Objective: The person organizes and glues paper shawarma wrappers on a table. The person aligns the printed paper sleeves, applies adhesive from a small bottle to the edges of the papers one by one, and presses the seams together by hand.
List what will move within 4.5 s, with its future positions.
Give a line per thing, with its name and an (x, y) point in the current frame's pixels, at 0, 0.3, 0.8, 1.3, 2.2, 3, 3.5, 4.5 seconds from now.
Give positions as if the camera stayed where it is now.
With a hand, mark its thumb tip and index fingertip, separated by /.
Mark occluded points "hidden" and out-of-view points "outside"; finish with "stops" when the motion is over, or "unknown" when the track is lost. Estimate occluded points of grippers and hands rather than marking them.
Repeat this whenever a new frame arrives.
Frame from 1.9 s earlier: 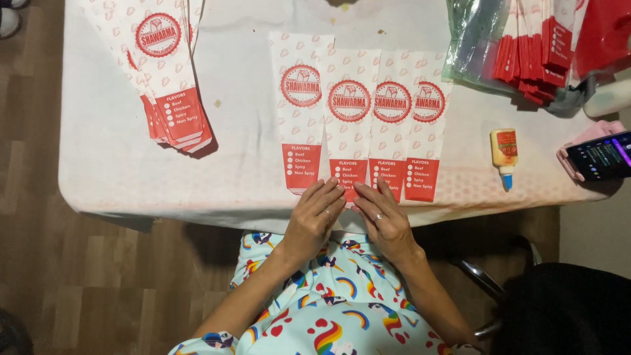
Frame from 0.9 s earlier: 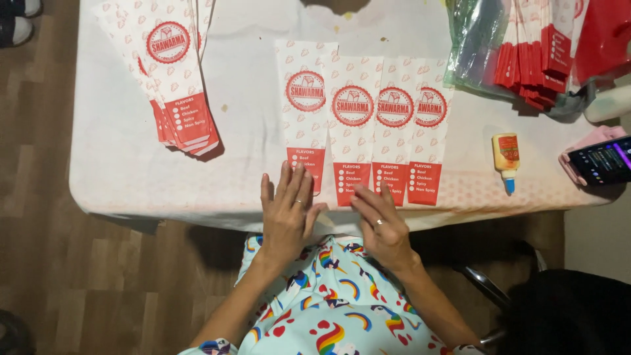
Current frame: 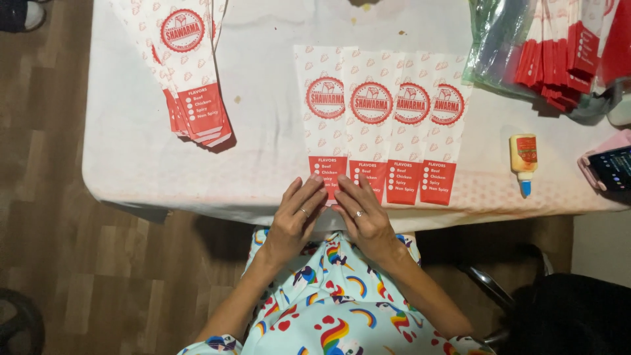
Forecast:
red and white shawarma wrapper: (190, 57) (190, 57) (190, 57) (190, 57) (183, 35) outside (301, 108) (285, 118)
stack of shawarma wrappers: (181, 61) (181, 61) (181, 61) (181, 61) (174, 39) (169, 6) (148, 59) (148, 59)
left hand: (327, 208)/(328, 191) (324, 206)/(325, 200) (325, 199)/(321, 199) (322, 196)/(320, 189) (189, 97)/(153, 50) (179, 36)/(179, 37) (294, 172)/(295, 164) (284, 205)/(285, 193)
right hand: (332, 205)/(332, 192) (332, 206)/(333, 199) (330, 200)/(334, 198) (335, 200)/(334, 198) (339, 200)/(335, 193) (338, 201)/(334, 194) (337, 201)/(334, 197) (288, 205)/(289, 189)

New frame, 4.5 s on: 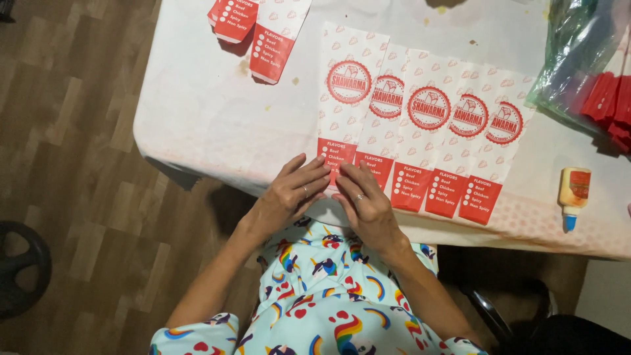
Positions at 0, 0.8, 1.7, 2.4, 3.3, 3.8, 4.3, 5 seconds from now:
red and white shawarma wrapper: (282, 18) (282, 18) (306, 71) (300, 112) (299, 108) (296, 106) (299, 106) (303, 105)
left hand: (327, 193)/(330, 181) (325, 183)/(328, 179) (291, 133)/(287, 122) (297, 172)/(291, 164) (285, 179)/(286, 178) (287, 181)/(286, 178) (288, 180)/(287, 178) (293, 176)/(288, 173)
right hand: (330, 193)/(334, 178) (338, 186)/(341, 187) (340, 188)/(337, 180) (324, 186)/(319, 177) (296, 188)/(298, 185) (312, 191)/(321, 169) (311, 192)/(319, 175) (301, 180)/(307, 178)

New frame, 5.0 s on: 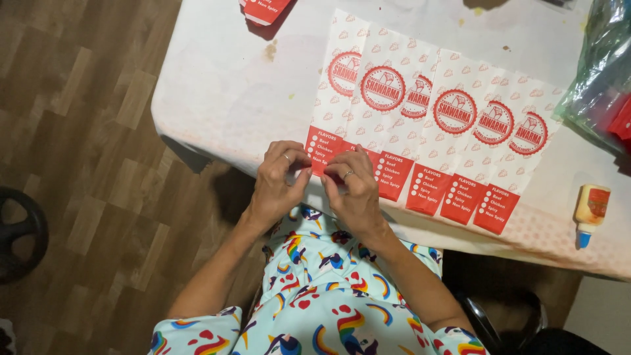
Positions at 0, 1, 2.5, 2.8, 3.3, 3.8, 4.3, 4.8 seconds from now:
red and white shawarma wrapper: hidden outside (313, 89) (311, 87) (305, 87) stops
red and white shawarma wrapper: hidden hidden (278, 41) (265, 45) (259, 56) stops
left hand: (312, 169)/(308, 166) (272, 15)/(271, 19) (275, 125)/(273, 103) (255, 128)/(250, 109) (279, 169)/(282, 153) (278, 168)/(283, 155) (278, 166)/(278, 159) (274, 156)/(280, 149)
right hand: (321, 174)/(327, 172) (329, 175)/(329, 172) (321, 177)/(316, 174) (273, 183)/(276, 153) (284, 177)/(284, 157) (287, 176)/(292, 165) (282, 170)/(289, 168) (289, 165)/(292, 165)

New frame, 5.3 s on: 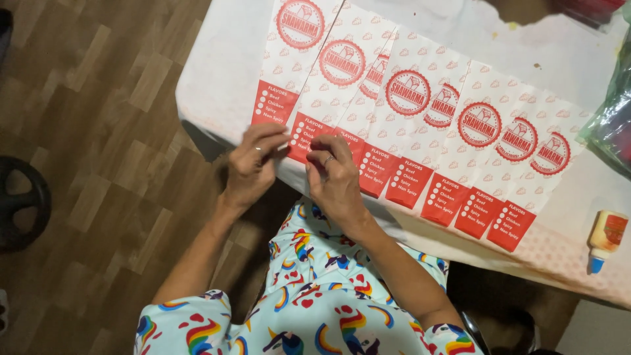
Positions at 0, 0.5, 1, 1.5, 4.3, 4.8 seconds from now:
red and white shawarma wrapper: (291, 49) (291, 65) (293, 65) (293, 65) (291, 71) (291, 71)
red and white shawarma wrapper: hidden hidden hidden hidden outside (260, 38)
left hand: (285, 146)/(290, 139) (266, 149)/(266, 128) (258, 148)/(259, 136) (260, 136)/(257, 134) outside (231, 82)/(229, 65)
right hand: (307, 161)/(308, 157) (291, 155)/(291, 144) (263, 152)/(268, 144) (265, 143)/(272, 143) (270, 139)/(270, 130) (268, 137)/(269, 130)

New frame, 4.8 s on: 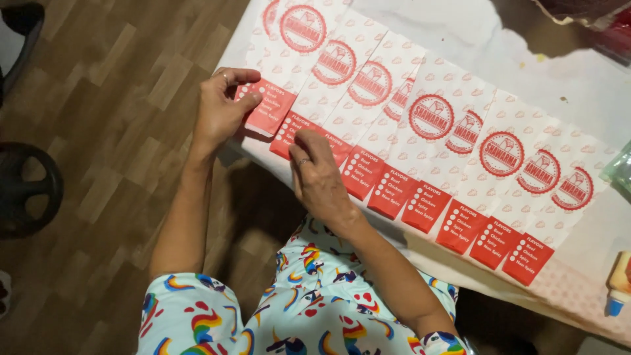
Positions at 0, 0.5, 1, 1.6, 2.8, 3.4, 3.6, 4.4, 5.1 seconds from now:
red and white shawarma wrapper: (290, 53) (284, 62) (322, 42) (346, 30) (280, 67) stops
red and white shawarma wrapper: (260, 44) (255, 52) (266, 51) (265, 54) (245, 53) stops
left hand: (258, 95)/(257, 78) (261, 109)/(251, 88) (239, 84)/(244, 79) (249, 90)/(239, 81) (254, 132)/(253, 120) (250, 145)/(252, 135) (250, 145)/(252, 136) (253, 135)/(251, 131) (230, 131)/(228, 118)
right hand: (292, 152)/(294, 145) (257, 151)/(265, 123) (345, 89)/(348, 86) (322, 92)/(312, 81) (281, 152)/(285, 139) (290, 163)/(299, 154) (270, 151)/(277, 141) (262, 144)/(266, 142) (264, 143)/(261, 139)

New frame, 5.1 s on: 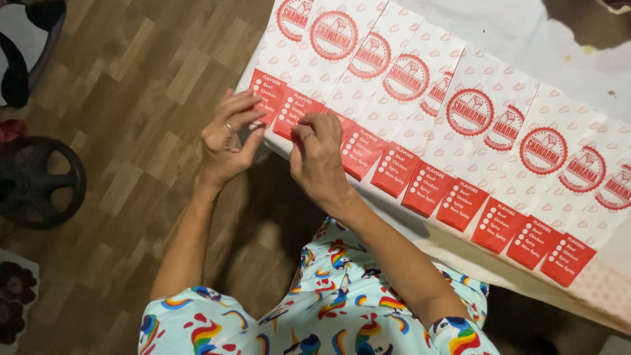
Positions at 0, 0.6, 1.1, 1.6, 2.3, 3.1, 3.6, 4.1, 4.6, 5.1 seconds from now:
red and white shawarma wrapper: (284, 44) (283, 43) (284, 43) (284, 44) (286, 41) (334, 58) stops
left hand: (266, 126)/(265, 113) (250, 117)/(250, 110) (250, 113)/(250, 112) (253, 116)/(249, 112) (255, 108)/(248, 100) (247, 121)/(260, 110) (352, 141)/(359, 126) (462, 169)/(470, 130) (464, 172)/(471, 134) (475, 179)/(482, 143)
right hand: (297, 139)/(295, 134) (253, 127)/(260, 124) (257, 126)/(262, 124) (259, 119)/(264, 123) (264, 122)/(266, 119) (275, 134)/(278, 118) (471, 185)/(480, 173) (506, 217)/(530, 191) (482, 217)/(503, 189) (539, 234)/(552, 215)

